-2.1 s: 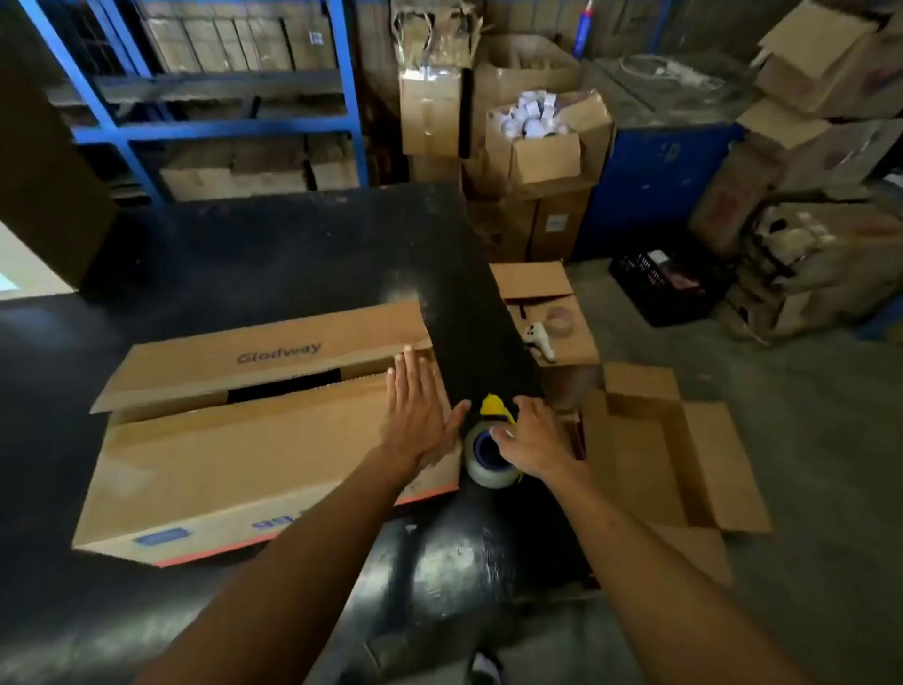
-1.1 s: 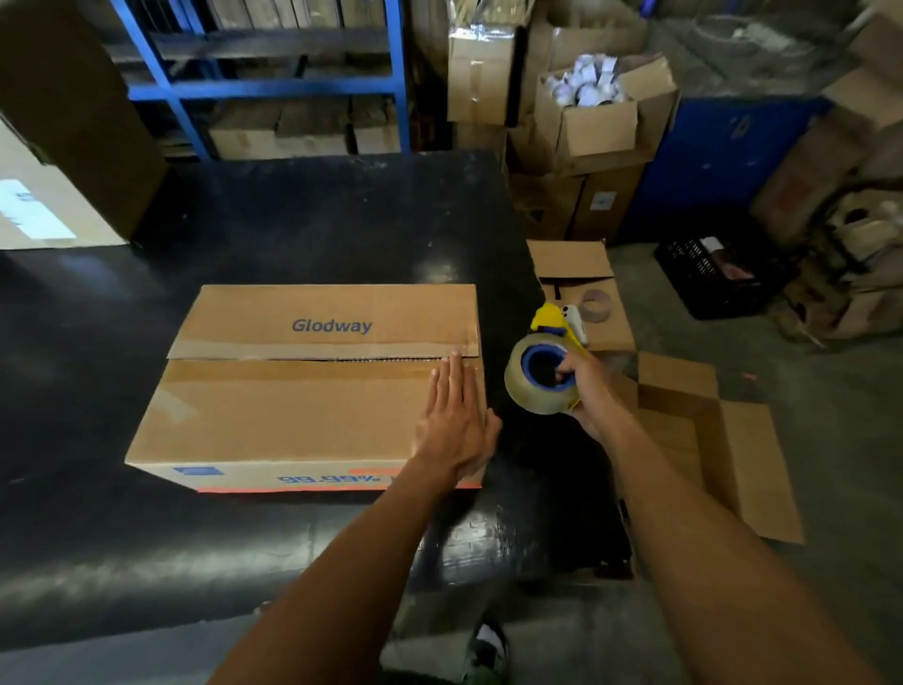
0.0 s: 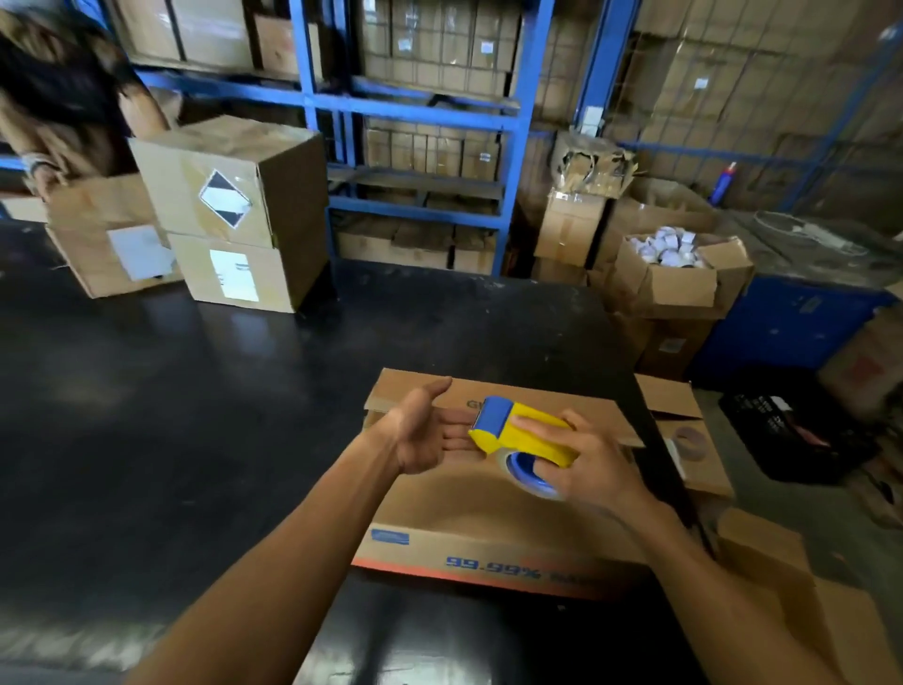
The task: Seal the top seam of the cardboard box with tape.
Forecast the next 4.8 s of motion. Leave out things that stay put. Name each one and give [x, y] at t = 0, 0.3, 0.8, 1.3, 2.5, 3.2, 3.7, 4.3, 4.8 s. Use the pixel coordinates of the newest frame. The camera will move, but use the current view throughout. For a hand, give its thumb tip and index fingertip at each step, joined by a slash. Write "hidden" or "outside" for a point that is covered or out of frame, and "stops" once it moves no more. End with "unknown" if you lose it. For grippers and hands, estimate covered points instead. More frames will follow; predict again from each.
yellow and blue tape dispenser: [523, 442] [497, 394] [488, 403] [479, 415] [474, 420] [494, 424] [521, 428] [526, 431] [579, 437]
left hand: [454, 383]/[484, 425] [455, 373]/[460, 381] [360, 378]/[364, 385] [362, 416]/[368, 416] [398, 433]/[384, 402] [412, 451]/[387, 408] [504, 478]/[471, 424] [504, 479]/[475, 421] [510, 480]/[483, 419]
right hand: [537, 459]/[520, 411] [511, 409]/[498, 367] [488, 413]/[472, 381] [477, 420]/[453, 394] [468, 422]/[447, 398] [494, 429]/[468, 414] [519, 434]/[491, 421] [522, 434]/[497, 417] [574, 441]/[548, 426]

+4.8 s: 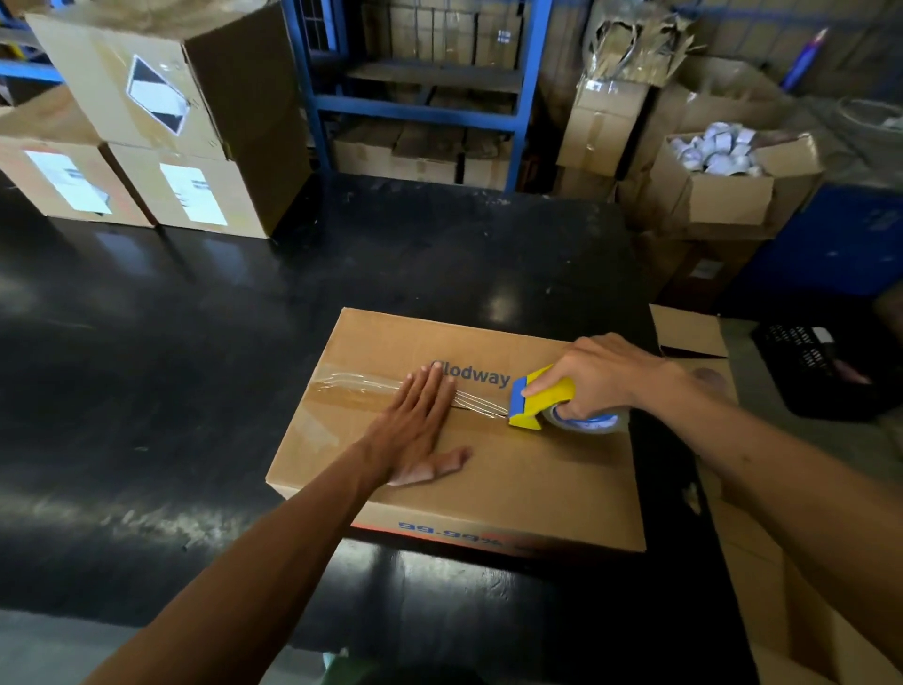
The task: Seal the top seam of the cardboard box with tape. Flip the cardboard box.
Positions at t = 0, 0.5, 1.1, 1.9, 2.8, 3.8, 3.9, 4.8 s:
yellow and blue tape dispenser: [557, 401] [559, 402] [632, 412] [588, 411] [633, 436] [599, 374] [587, 381] [567, 479]
left hand: [473, 446]/[449, 372] [528, 458]/[509, 388] [537, 465]/[513, 388] [549, 480]/[521, 392] [563, 472]/[526, 390] [535, 523]/[557, 438] [520, 531]/[553, 455] [483, 537]/[525, 477]
right hand: [550, 405]/[521, 386] [548, 407]/[521, 386] [621, 419]/[589, 395] [578, 415]/[549, 390] [627, 459]/[598, 426] [593, 368]/[597, 317] [579, 378]/[582, 327] [561, 473]/[565, 412]

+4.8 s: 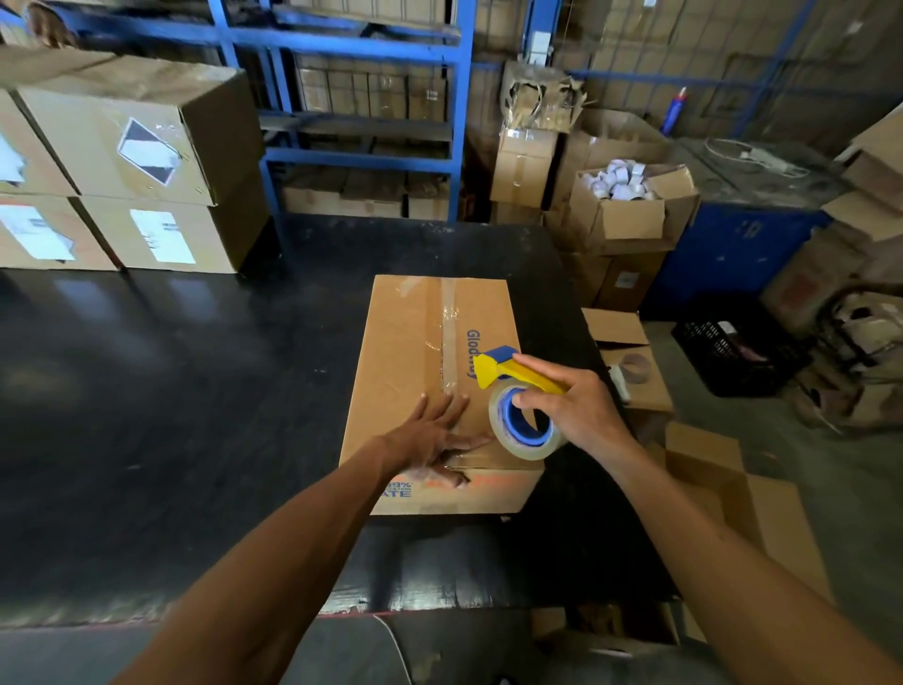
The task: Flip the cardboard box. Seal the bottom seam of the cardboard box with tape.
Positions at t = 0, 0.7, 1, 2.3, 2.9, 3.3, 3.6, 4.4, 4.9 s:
yellow and blue tape dispenser: [522, 403] [474, 458] [466, 478] [443, 469] [438, 464] [436, 464] [433, 463] [486, 462] [487, 462]
left hand: [465, 481]/[492, 429] [399, 398]/[438, 456] [414, 448]/[430, 460] [349, 466]/[346, 459] [349, 459]/[301, 424] [372, 476]/[386, 443] [359, 485]/[378, 441] [423, 465]/[431, 423] [427, 471]/[434, 430]
right hand: [516, 397]/[515, 355] [486, 484]/[464, 434] [478, 507]/[459, 454] [445, 496]/[422, 465] [434, 490]/[417, 457] [433, 491]/[413, 459] [433, 487]/[407, 460] [487, 491]/[461, 453] [488, 490]/[461, 454]

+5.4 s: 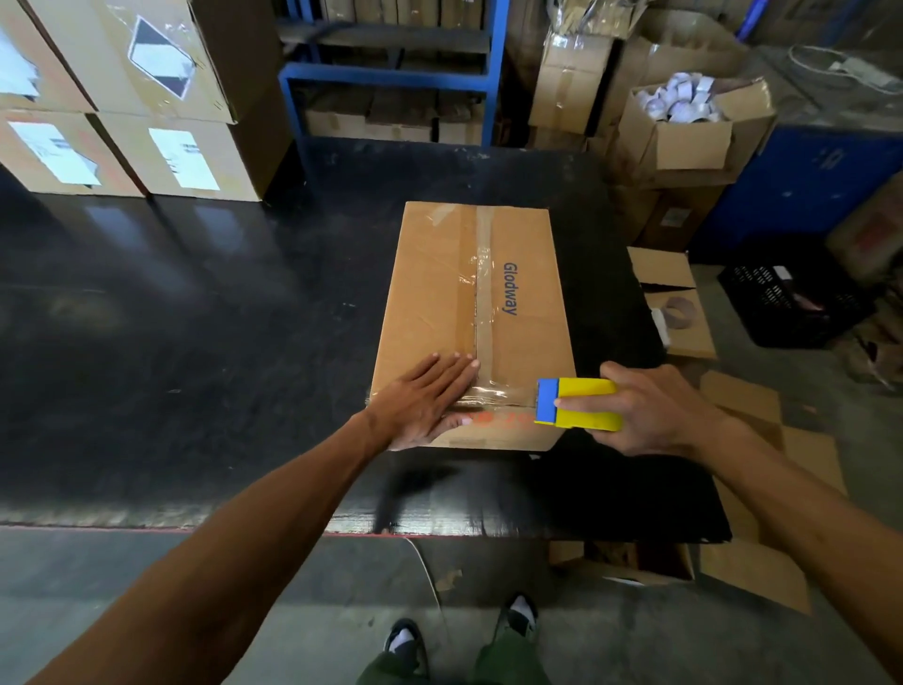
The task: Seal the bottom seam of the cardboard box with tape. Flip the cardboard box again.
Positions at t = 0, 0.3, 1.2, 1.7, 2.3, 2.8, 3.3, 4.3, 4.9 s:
Glodway cardboard box: [474, 322] [474, 322] [474, 322] [474, 322] [478, 322] [466, 330] [450, 336] [438, 321] [471, 305]
yellow and blue tape dispenser: [580, 404] [580, 404] [623, 412] [618, 410] [629, 340] [593, 295] [565, 276] [589, 267] [604, 285]
left hand: [467, 413]/[472, 365] [514, 413]/[523, 373] [518, 417]/[527, 373] [570, 416]/[558, 360] [589, 371]/[518, 325] [524, 416]/[480, 339] [408, 411]/[420, 318] [583, 351]/[514, 300] [526, 387]/[503, 296]
right hand: [587, 438]/[555, 400] [588, 434]/[556, 396] [642, 455]/[611, 409] [630, 447]/[608, 413] [631, 375]/[615, 338] [581, 298]/[586, 260] [557, 268]/[568, 238] [583, 249]/[601, 227] [595, 268]/[615, 246]

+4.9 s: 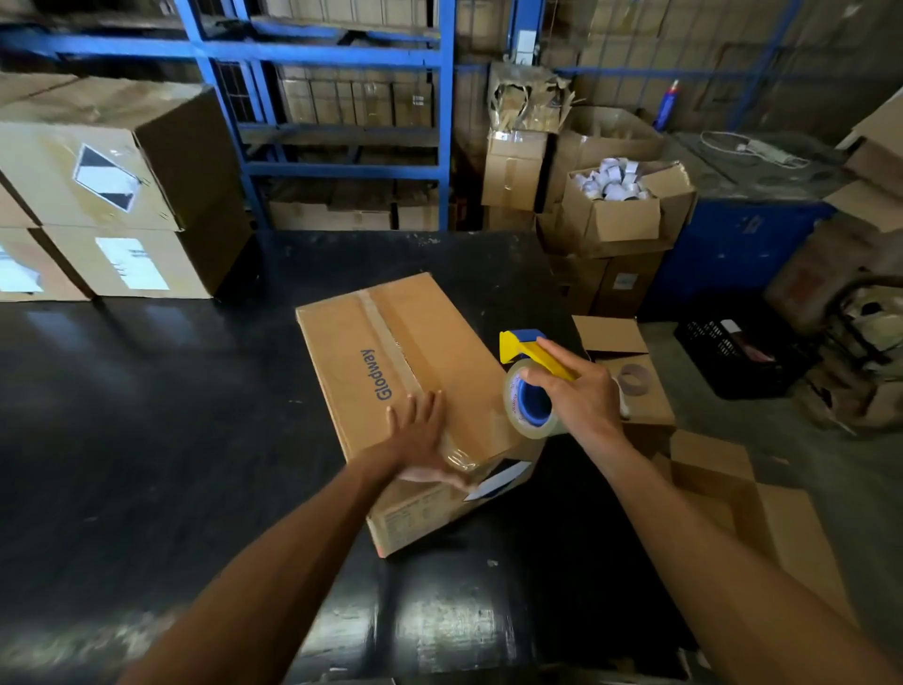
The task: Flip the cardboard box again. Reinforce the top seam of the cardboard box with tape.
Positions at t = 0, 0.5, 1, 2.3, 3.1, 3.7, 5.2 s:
Glodway cardboard box: [412, 403] [434, 402] [442, 399] stops
yellow and blue tape dispenser: [535, 381] [519, 384] [523, 395] [491, 448] [457, 480] [457, 477] [499, 476]
left hand: [471, 491]/[444, 391] [442, 497]/[467, 424] [461, 491]/[479, 418] [443, 436]/[454, 435] [353, 477]/[346, 467] [347, 476]/[324, 442] [388, 491]/[398, 448]
right hand: [522, 367]/[542, 342] [507, 369]/[523, 341] [509, 380]/[524, 351] [495, 478]/[480, 425] [477, 520]/[444, 490] [467, 508]/[439, 478] [502, 502]/[474, 464]

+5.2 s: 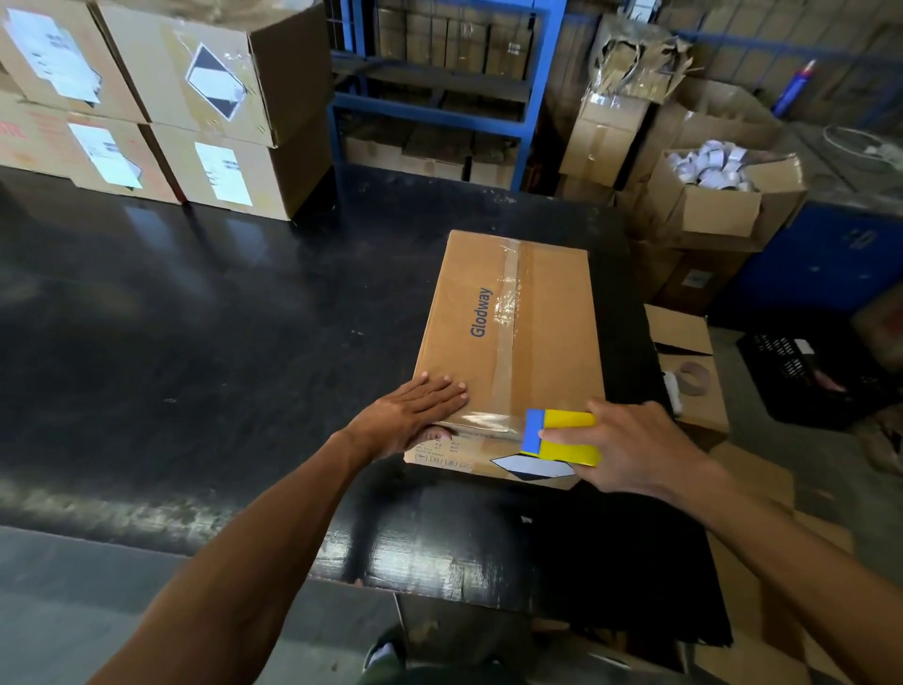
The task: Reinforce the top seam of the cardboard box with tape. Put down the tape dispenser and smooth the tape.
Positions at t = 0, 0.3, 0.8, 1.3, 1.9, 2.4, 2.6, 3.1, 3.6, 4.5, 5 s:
yellow and blue tape dispenser: [563, 436] [590, 437] [593, 436] [636, 446] [642, 445] [707, 456] [695, 456] [687, 458] [716, 466] [638, 475] [650, 473]
left hand: [444, 430]/[459, 393] [462, 434]/[476, 390] [516, 438]/[529, 401] [515, 438]/[531, 398] [558, 443]/[568, 402] [556, 442]/[567, 401] [560, 444]/[567, 402] [596, 453]/[588, 403] [624, 446]/[587, 408] [624, 420]/[590, 368] [631, 409]/[547, 355]
right hand: [563, 461]/[538, 420] [580, 464]/[559, 423] [580, 463]/[557, 424] [636, 487]/[605, 441] [633, 476]/[604, 436] [692, 487]/[660, 443] [684, 489]/[653, 446] [661, 495]/[645, 456] [694, 507]/[678, 461] [642, 471]/[635, 472] [615, 365]/[623, 347]

